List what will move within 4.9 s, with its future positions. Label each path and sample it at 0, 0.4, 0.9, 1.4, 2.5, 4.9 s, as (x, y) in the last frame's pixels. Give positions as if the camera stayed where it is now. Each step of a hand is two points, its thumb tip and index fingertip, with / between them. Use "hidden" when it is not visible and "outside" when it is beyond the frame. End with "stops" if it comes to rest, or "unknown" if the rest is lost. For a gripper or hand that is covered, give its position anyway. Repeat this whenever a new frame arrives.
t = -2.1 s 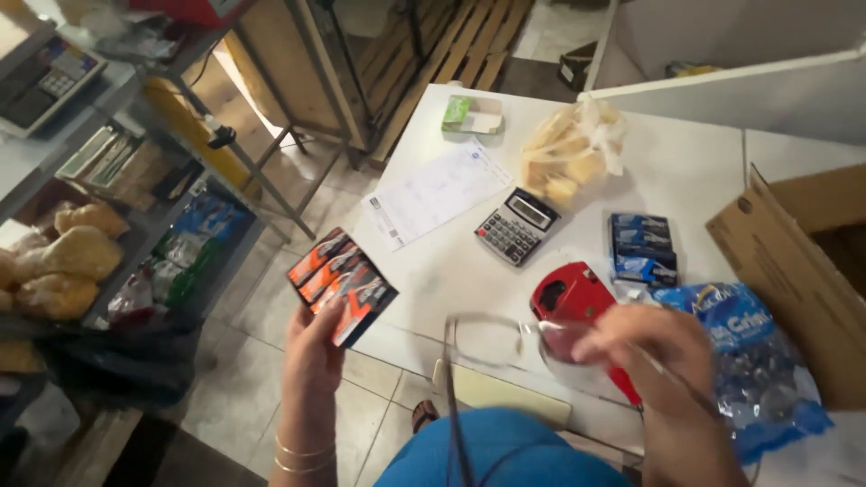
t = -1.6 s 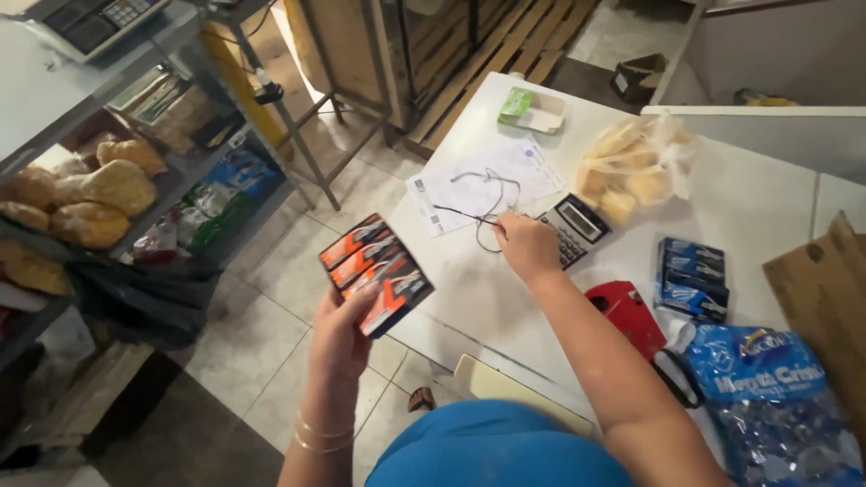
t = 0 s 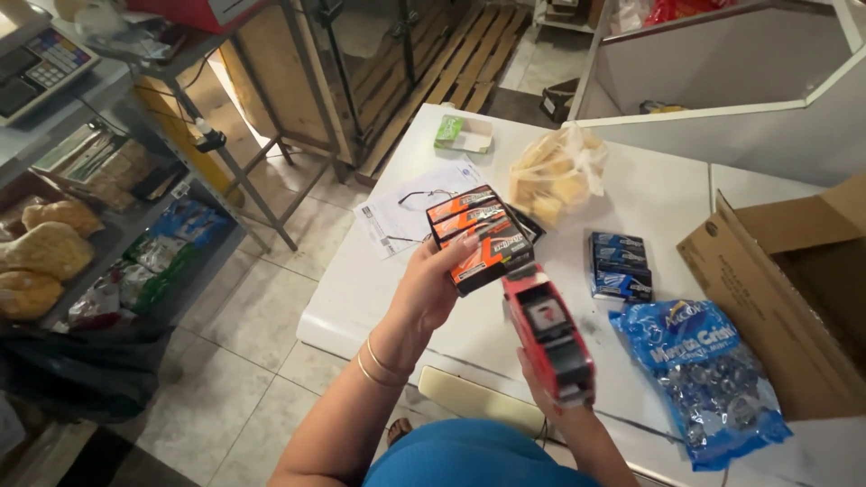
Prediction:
full orange gum box: (479, 238) (472, 232) (478, 242) (426, 301) (429, 300) (449, 319)
red price label gun: (548, 335) (584, 345) (604, 341) (557, 332) (591, 301) hidden
left hand: (474, 243)/(484, 228) (467, 240)/(479, 229) (451, 244)/(468, 231) (399, 278)/(438, 268) (402, 288)/(438, 266) (633, 292)/(608, 231)
right hand: (562, 338)/(534, 296) (545, 370)/(566, 343) (558, 374)/(575, 341) (523, 382)/(519, 373) (543, 354)/(550, 328) unknown

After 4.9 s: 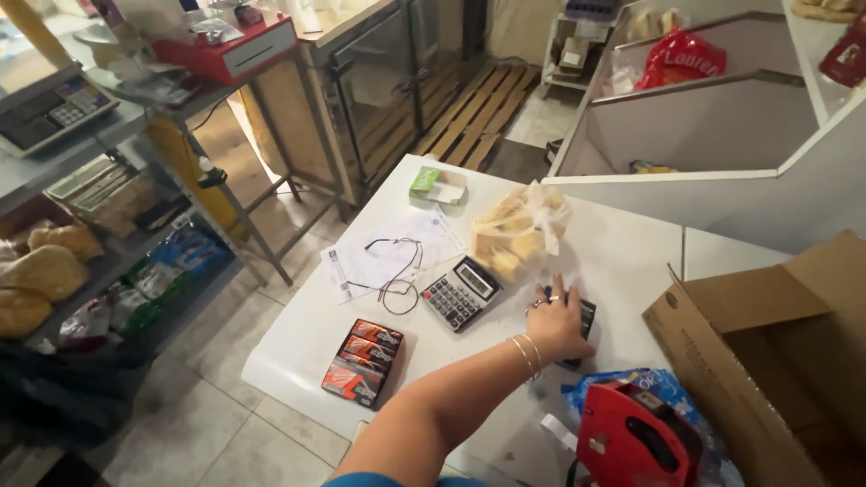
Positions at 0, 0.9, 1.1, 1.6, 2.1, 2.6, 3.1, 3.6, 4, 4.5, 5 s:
blue gum box: (579, 329) (521, 397) (504, 404) (484, 414) (454, 311) (459, 313) (446, 324) (406, 383) (394, 379) (408, 372) (391, 343)
red price label gun: hidden (600, 405) (599, 403) (605, 392) (558, 439) (529, 403) (592, 438) (555, 429) (522, 407) (527, 408) (544, 388)
left hand: (594, 353)/(574, 287) (548, 427)/(538, 351) (534, 417)/(510, 342) (512, 388)/(519, 381) (465, 277)/(463, 275) (472, 282)/(474, 283) (472, 295)/(481, 304) (437, 362)/(477, 379) (433, 361)/(441, 367) (436, 357)/(449, 364) (421, 321)/(438, 318)

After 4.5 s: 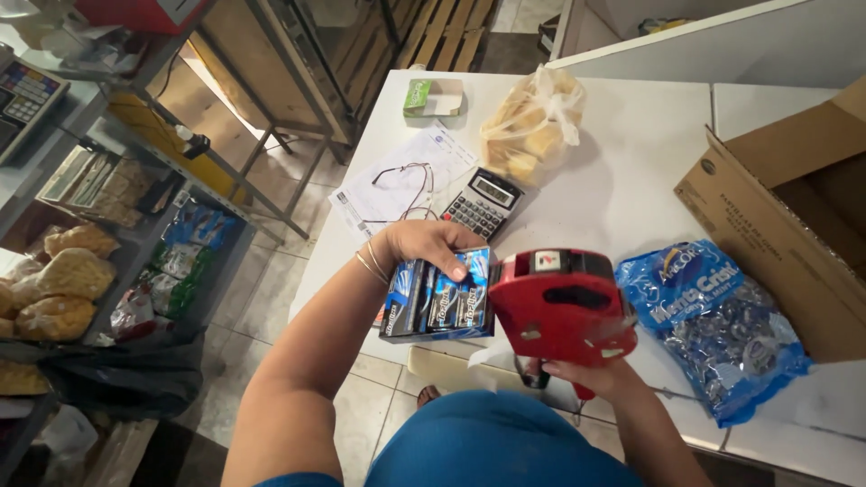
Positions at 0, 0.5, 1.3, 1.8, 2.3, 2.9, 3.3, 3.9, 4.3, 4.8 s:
blue gum box: (437, 295) (427, 271) (411, 294) (411, 293) (440, 301) (442, 337) (357, 343) (121, 384) (87, 324) (128, 204)
red price label gun: (563, 308) (576, 287) (536, 303) (536, 303) (536, 303) (536, 303) (536, 303) hidden hidden hidden
left hand: (462, 277)/(477, 282) (440, 245)/(457, 240) (408, 268)/(391, 249) (389, 302)/(387, 278) (414, 294)/(395, 275) (410, 329)/(405, 319) (335, 367)/(341, 341) (108, 407)/(129, 373) (64, 345)/(100, 316) (105, 216)/(137, 207)
right hand: (546, 369)/(532, 350) (596, 337)/(614, 319) (427, 372)/(451, 303) (410, 336)/(456, 279) (436, 345)/(461, 290) (441, 371)/(465, 320) (389, 388)/(392, 319) (190, 435)/(202, 347) (206, 333)/(214, 290) (191, 226)/(203, 205)

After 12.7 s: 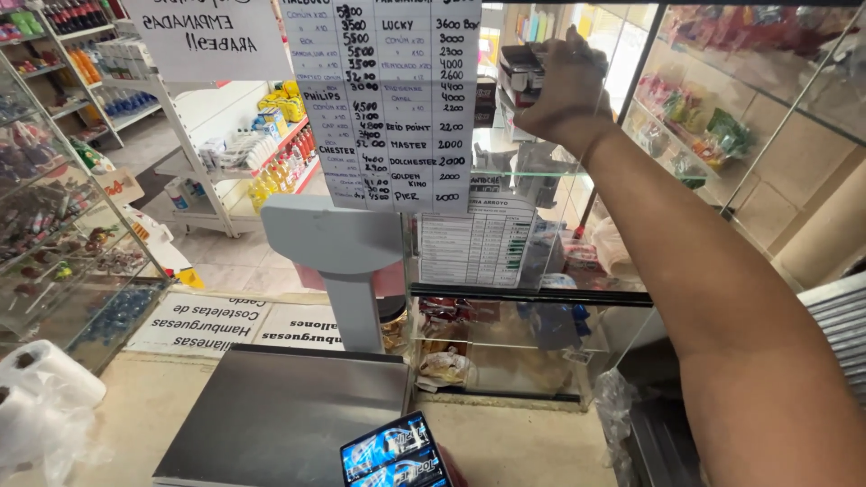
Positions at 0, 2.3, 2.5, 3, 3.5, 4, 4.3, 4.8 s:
blue gum box: hidden hidden hidden hidden (407, 448) (410, 403) (388, 402) (380, 410)
nearly empty orange gum box: (516, 95) (499, 78) (520, 93) (612, 96) (698, 221) (536, 459) (496, 466) (492, 467)
black display box: (528, 62) (636, 81) (636, 81) hidden hidden hidden hidden hidden
right hand: (519, 110)/(546, 51) (507, 111)/(497, 65) (540, 136)/(528, 80) (625, 148)/(666, 86) (721, 280)/(732, 255) outside/(560, 463) outside/(510, 467) outside/(500, 454)

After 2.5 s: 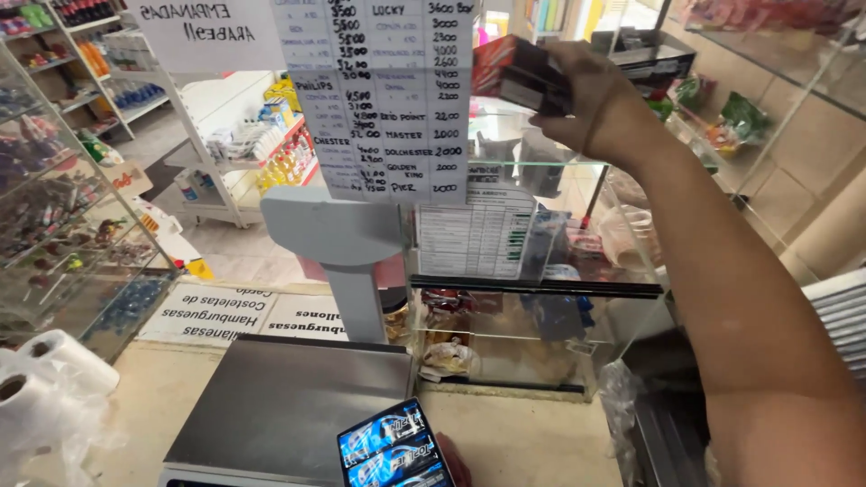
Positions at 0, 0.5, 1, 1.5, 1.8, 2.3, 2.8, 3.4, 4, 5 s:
full orange gum box: hidden hidden hidden hidden hidden hidden hidden (441, 409) (461, 406) (492, 369)
blue gum box: hidden hidden (409, 436) (412, 391) (391, 390) (383, 398) (438, 396) (493, 399) (533, 387) (557, 363)
nearly empty orange gum box: (522, 76) (619, 78) (708, 207) (540, 447) (500, 452) (495, 454) outside stops
right hand: (543, 121)/(530, 62) (631, 132)/(676, 65) (730, 269)/(743, 243) outside/(564, 451) (533, 476)/(514, 453) (510, 483)/(504, 441) outside/(472, 408) (503, 462)/(530, 386) (539, 454)/(570, 380) (540, 460)/(592, 385)

